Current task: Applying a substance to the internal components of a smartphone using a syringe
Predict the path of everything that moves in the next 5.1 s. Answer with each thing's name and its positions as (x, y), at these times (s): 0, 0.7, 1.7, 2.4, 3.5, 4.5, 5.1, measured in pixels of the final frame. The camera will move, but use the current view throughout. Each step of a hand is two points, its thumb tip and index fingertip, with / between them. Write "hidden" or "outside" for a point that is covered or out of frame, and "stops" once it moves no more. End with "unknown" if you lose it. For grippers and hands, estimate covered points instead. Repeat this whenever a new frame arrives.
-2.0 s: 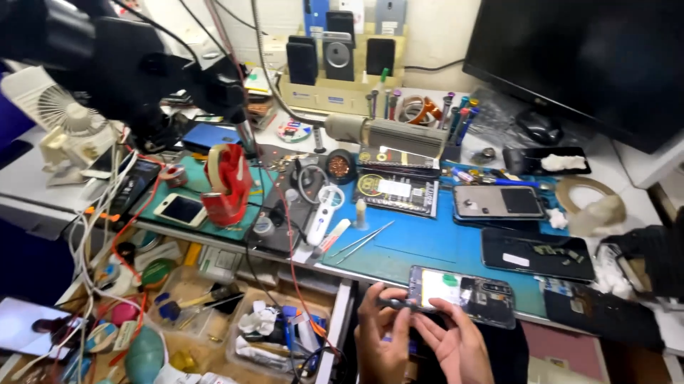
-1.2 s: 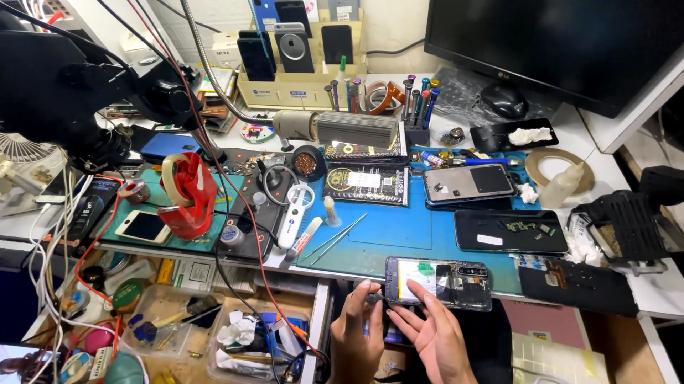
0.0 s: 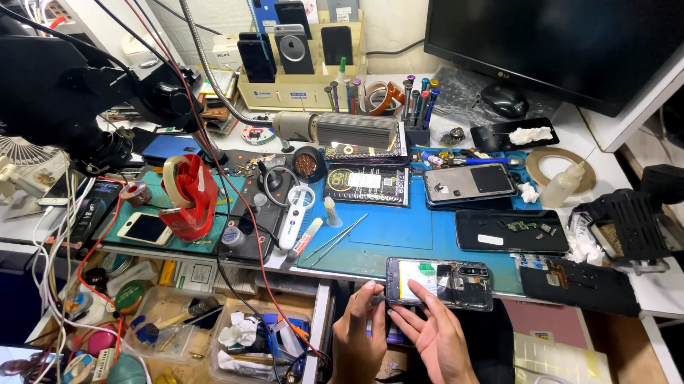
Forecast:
dark grey precision screwdriver: (379, 300) (379, 300) (379, 301) (379, 301) (350, 295) stops
left hand: (381, 305)/(371, 286) (382, 305)/(371, 287) (382, 305)/(371, 288) (382, 306)/(372, 289) (358, 302)/(329, 278) (352, 286)/(332, 295) (352, 285)/(331, 296)

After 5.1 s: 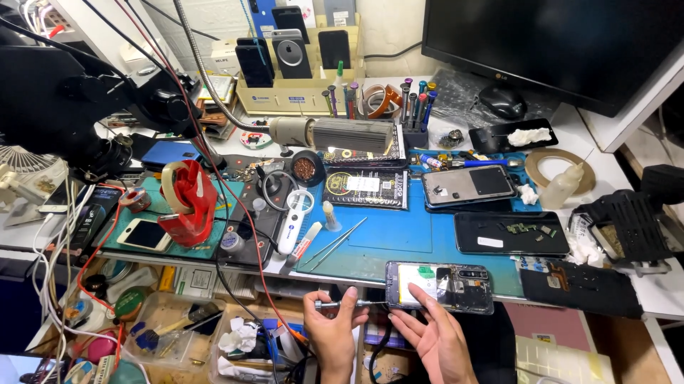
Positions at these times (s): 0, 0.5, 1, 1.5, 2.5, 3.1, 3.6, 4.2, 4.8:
dark grey precision screwdriver: (347, 304) (349, 304) (350, 304) (349, 305) (350, 307) (353, 310) (360, 311) (370, 309) (374, 307)
left hand: (351, 290)/(330, 302) (354, 290)/(333, 301) (360, 290)/(338, 303) (358, 290)/(336, 302) (363, 293)/(340, 306) (372, 299)/(349, 309) (381, 303)/(357, 310) (388, 303)/(367, 308) (390, 303)/(371, 305)

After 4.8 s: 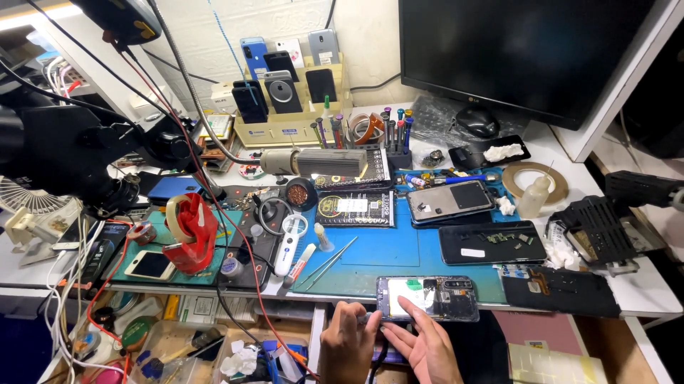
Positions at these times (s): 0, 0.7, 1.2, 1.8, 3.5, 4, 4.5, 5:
opened smartphone with exposed battery: (427, 299) (428, 298) (429, 299) (428, 298) (414, 302) (431, 285) stops
left hand: (379, 314)/(360, 316) (380, 313)/(392, 297) (360, 315)/(362, 287) (381, 311)/(383, 317) unknown
right hand: (418, 307)/(402, 297) (418, 308)/(403, 298) (419, 308)/(404, 298) (415, 308)/(402, 296) (386, 333)/(398, 304) unknown

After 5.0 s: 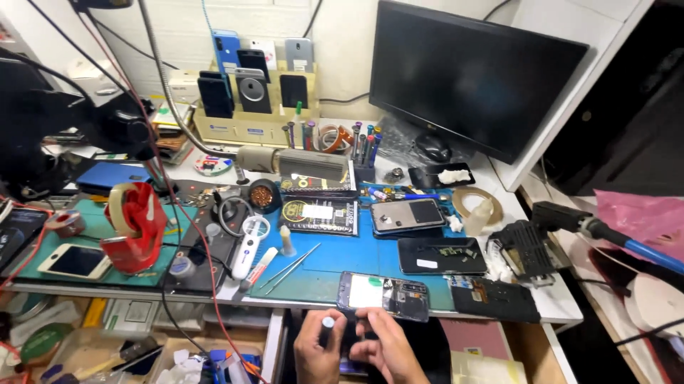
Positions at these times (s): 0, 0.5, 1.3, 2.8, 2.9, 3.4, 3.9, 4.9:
dark grey precision screwdriver: (326, 333) (351, 349) (358, 355) (353, 346) (352, 345) (351, 348) (352, 347) (339, 352)
left hand: (341, 318)/(342, 321) (363, 338)/(364, 338) (384, 347)/(383, 341) (384, 345)/(378, 357) (382, 347)/(380, 356) (380, 344)/(379, 360) (378, 351)/(383, 361) (332, 349)/(314, 335)
right hand: (370, 315)/(358, 314) (371, 325)/(369, 341) (392, 340)/(381, 351) (388, 341)/(384, 358) (387, 342)/(385, 357) (387, 340)/(379, 359) (386, 342)/(384, 365) (387, 341)/(376, 362)

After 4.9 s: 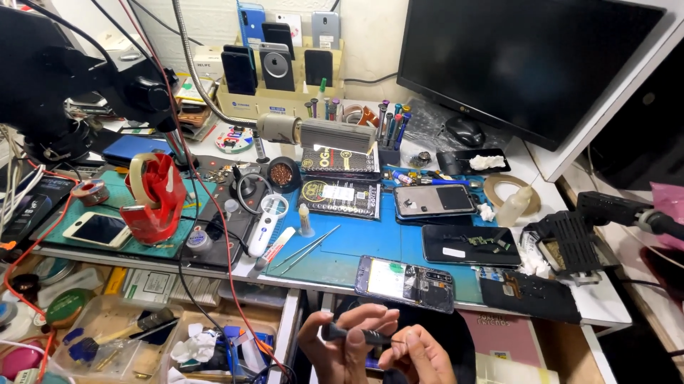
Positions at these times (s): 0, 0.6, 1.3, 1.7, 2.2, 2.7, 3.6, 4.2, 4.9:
opened smartphone with exposed battery: (405, 285) (405, 285) (405, 285) (405, 285) (405, 285) (405, 285) (405, 285) (420, 309) (420, 311)
dark grey precision screwdriver: (360, 336) (368, 343) (369, 341) (374, 332) (374, 330) (376, 331) (312, 306) (310, 307) (342, 313)
left hand: (354, 332)/(334, 316) (361, 341)/(358, 332) (371, 337)/(366, 336) (388, 333)/(369, 321) (386, 332)/(370, 319) (390, 332)/(372, 319) (311, 303)/(288, 299) (312, 303)/(289, 295) (348, 320)/(328, 311)
right hand: (410, 330)/(397, 351) (409, 331)/(392, 344) (408, 333)/(397, 347) (416, 325)/(405, 339) (411, 326)/(399, 338) (411, 326)/(395, 336) (407, 302)/(394, 308) (419, 307)/(404, 302) (403, 313)/(391, 306)

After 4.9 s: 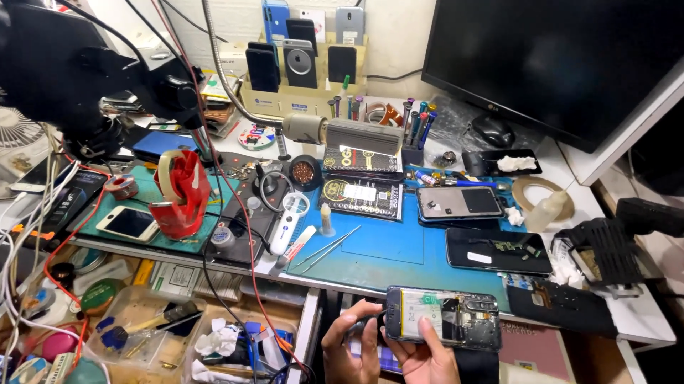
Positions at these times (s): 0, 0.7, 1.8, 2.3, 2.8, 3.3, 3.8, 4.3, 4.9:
opened smartphone with exposed battery: (442, 318) (447, 320) (464, 319) (461, 319) (459, 320) (448, 326) (461, 328) (461, 328) (469, 329)
dark grey precision screwdriver: (364, 319) (374, 323) (380, 343) (380, 345) (381, 335) (382, 325) (390, 327) (398, 330) (397, 324)
left hand: (370, 326)/(351, 317) (380, 329)/(365, 325) (396, 329)/(381, 323) (397, 331)/(380, 321) (409, 338)/(399, 316) (403, 325)/(387, 296) (399, 326)/(397, 307) (410, 336)/(406, 312) (400, 327)/(404, 307)
right hand: (425, 319)/(411, 310) (428, 321)/(410, 316) (442, 318)/(427, 310) (439, 318)/(422, 311) (435, 321)/(424, 311) (422, 324)/(430, 349) (431, 326)/(431, 346) (429, 326)/(428, 346) (441, 325)/(444, 349)

